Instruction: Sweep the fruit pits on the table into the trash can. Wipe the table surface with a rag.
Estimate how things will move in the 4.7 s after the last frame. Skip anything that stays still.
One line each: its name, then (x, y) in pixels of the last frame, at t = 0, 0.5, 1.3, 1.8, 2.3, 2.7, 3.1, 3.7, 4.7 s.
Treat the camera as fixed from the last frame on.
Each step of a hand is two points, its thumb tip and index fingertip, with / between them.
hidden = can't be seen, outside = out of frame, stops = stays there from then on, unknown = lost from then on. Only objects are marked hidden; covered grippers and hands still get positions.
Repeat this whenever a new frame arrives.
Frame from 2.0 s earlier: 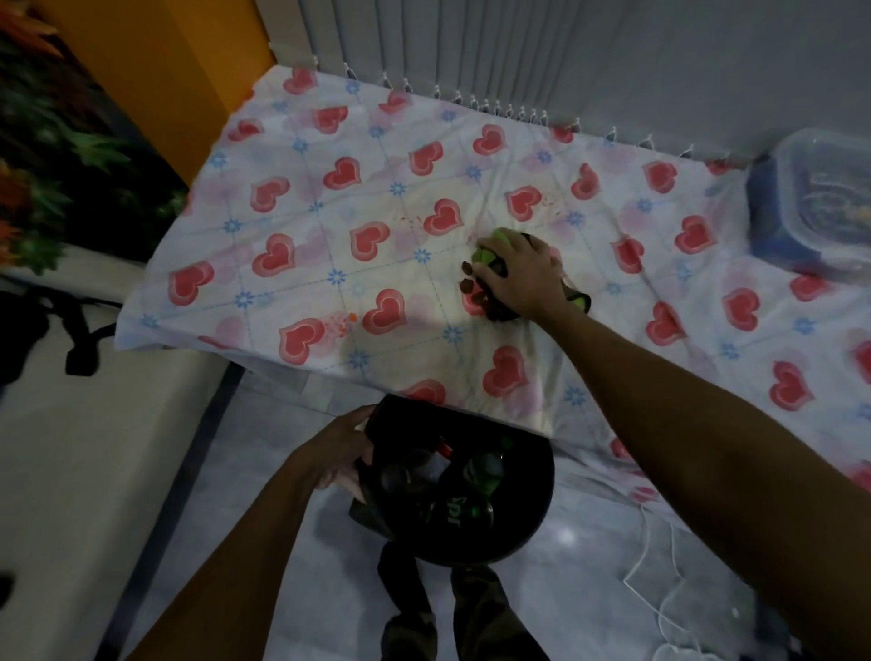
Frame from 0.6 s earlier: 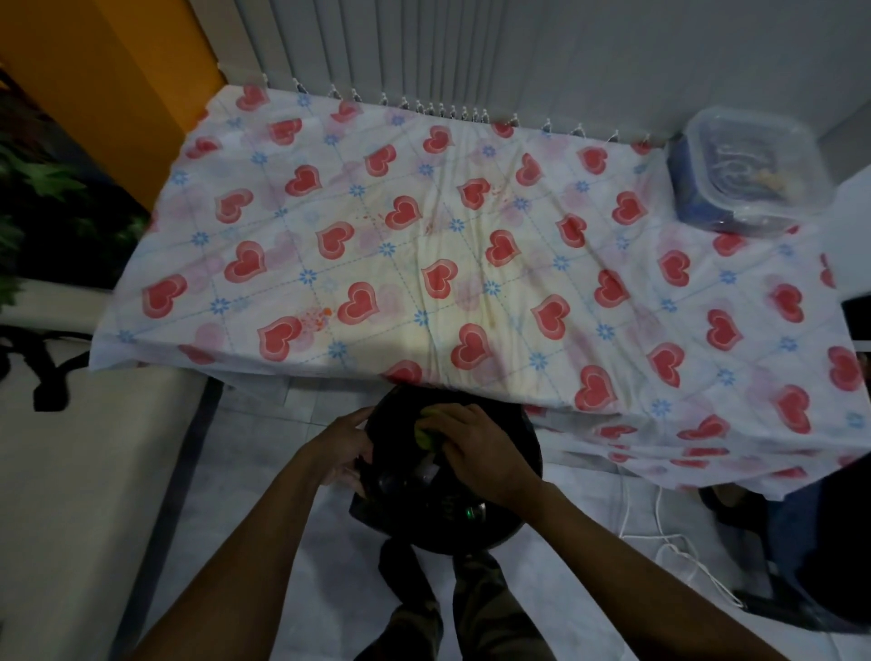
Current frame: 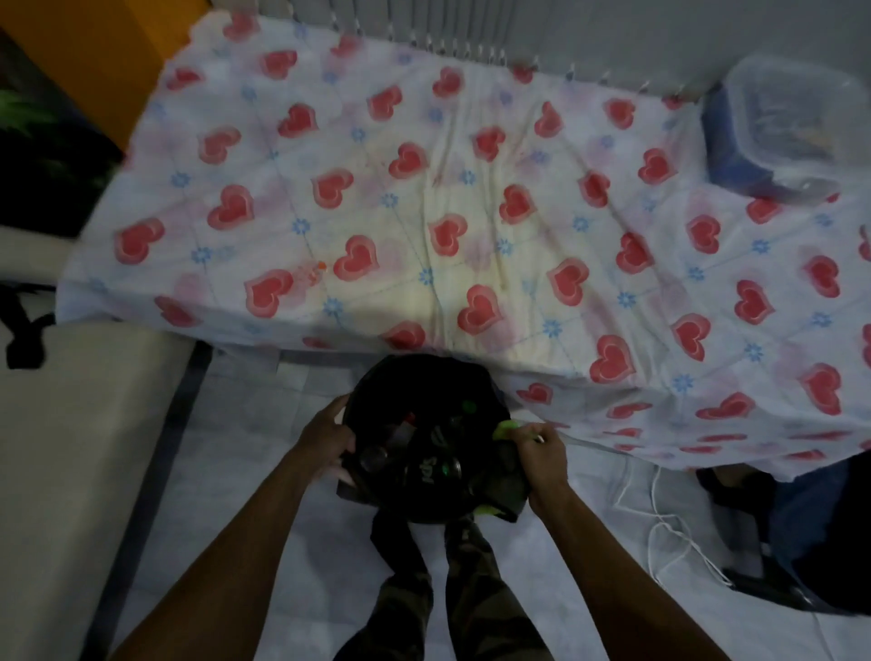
green and dark gray rag: (505, 470) (457, 467) (442, 451) (432, 400) (421, 282) (305, 233) (311, 254) (350, 276) (337, 249)
round black trash can: (429, 439) (414, 440) (408, 431) (402, 442) stops
left hand: (350, 448)/(359, 397) (365, 459)/(369, 423) (379, 432)/(344, 409) (337, 376)/(303, 343) (310, 269)/(264, 232) (270, 251)/(259, 233) (258, 231)/(256, 201) (260, 218)/(254, 201) (309, 219)/(301, 194)
right hand: (499, 434)/(505, 438) (454, 443)/(456, 442) (452, 420)/(452, 423) (449, 342)/(457, 351) (436, 190)/(442, 198) (307, 180)/(309, 181) (266, 266)/(281, 240) (327, 284)/(332, 262) (319, 245)/(329, 216)

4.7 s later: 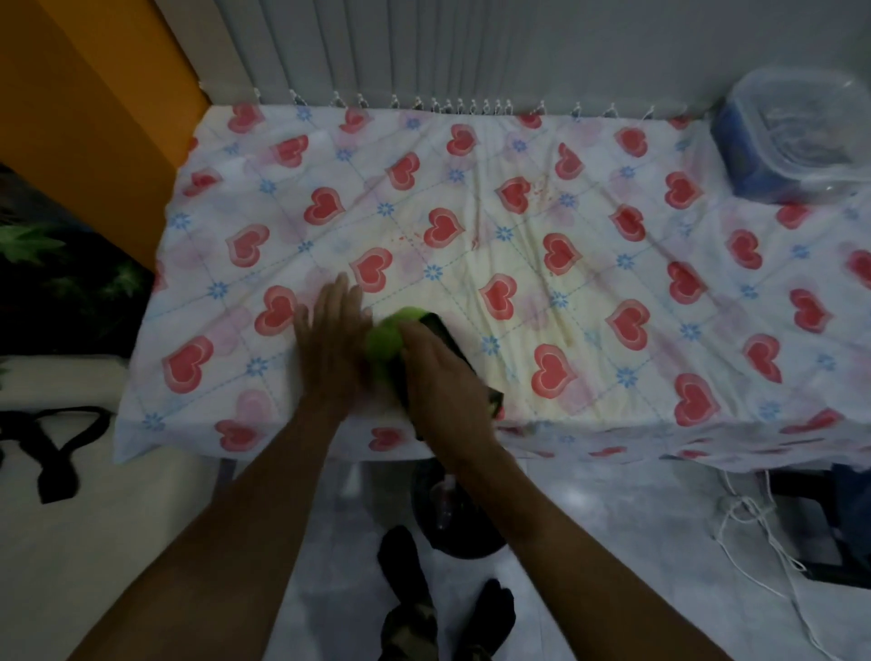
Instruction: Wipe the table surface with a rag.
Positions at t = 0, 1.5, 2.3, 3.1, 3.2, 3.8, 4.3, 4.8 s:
green and dark gray rag: (419, 357) (521, 447) (439, 348) (579, 217) (599, 220) (384, 270) (491, 176) (632, 191)
left hand: (365, 318)/(349, 292) (376, 315)/(342, 295) (359, 299)/(339, 265) (397, 294)/(344, 264) (399, 292)/(344, 263) (384, 316)/(344, 276) (403, 298)/(337, 264) (402, 299)/(337, 265)
right hand: (403, 358)/(402, 323) (541, 469)/(544, 413) (382, 352)/(377, 308) (553, 202)/(566, 173) (576, 198)/(589, 174) (342, 274)/(331, 250) (484, 166)/(477, 155) (629, 168)/(624, 166)

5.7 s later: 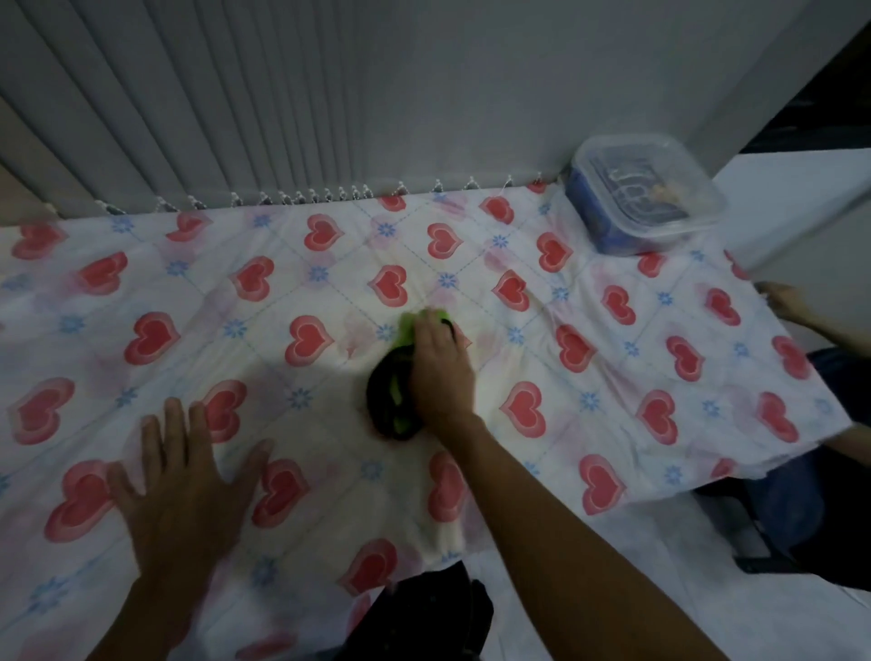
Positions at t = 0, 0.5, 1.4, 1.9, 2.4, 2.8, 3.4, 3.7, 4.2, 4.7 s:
green and dark gray rag: (406, 375) (512, 475) (556, 490) (345, 372) (518, 338) (617, 353) (475, 333) (519, 313) (644, 330) (655, 334)
left hand: (262, 442)/(191, 409) (260, 451)/(191, 412) (249, 453)/(187, 403) (323, 392)/(286, 361) (352, 401)/(296, 361) stops
right hand: (428, 358)/(429, 322) (552, 473)/(556, 421) (553, 488)/(543, 459) (344, 369)/(356, 333) (552, 341)/(557, 306) (646, 349)/(651, 320) (435, 308)/(431, 276) (498, 290)/(497, 269) (632, 303)/(641, 292) (643, 309)/(654, 298)

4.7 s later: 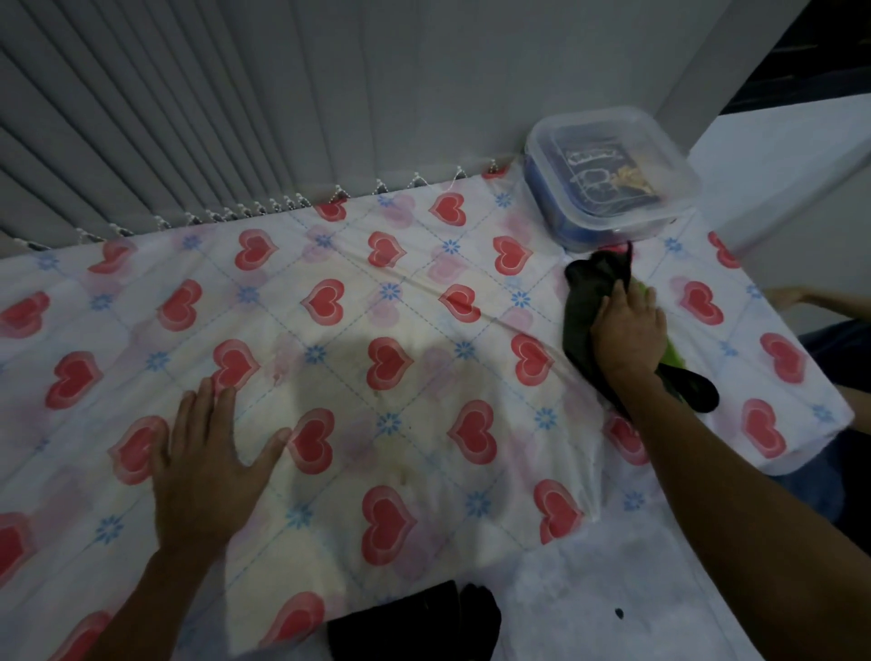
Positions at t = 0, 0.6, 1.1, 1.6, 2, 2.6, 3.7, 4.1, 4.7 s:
green and dark gray rag: (626, 331) (597, 376) (305, 421) hidden hidden hidden hidden hidden (466, 180)
left hand: (281, 431)/(223, 390) (298, 439)/(226, 390) (288, 335)/(314, 163) unknown
right hand: (610, 304)/(624, 290) (571, 311)/(580, 281) (294, 286)/(236, 159) unknown

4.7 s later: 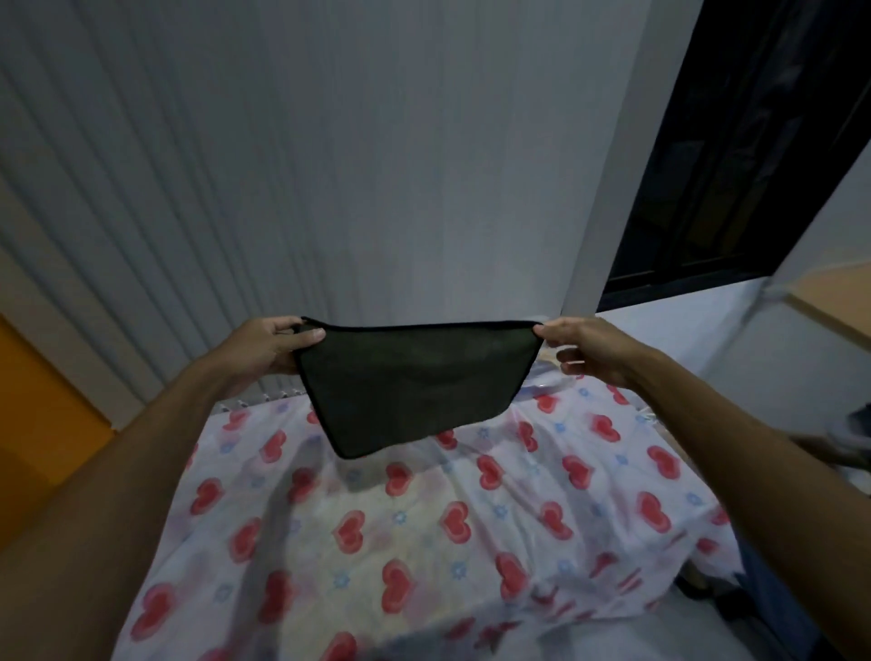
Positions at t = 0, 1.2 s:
green and dark gray rag: (415, 382) (493, 477)
left hand: (327, 338)/(329, 340) (407, 473)/(401, 468)
right hand: (537, 331)/(536, 343) (563, 448)/(560, 444)

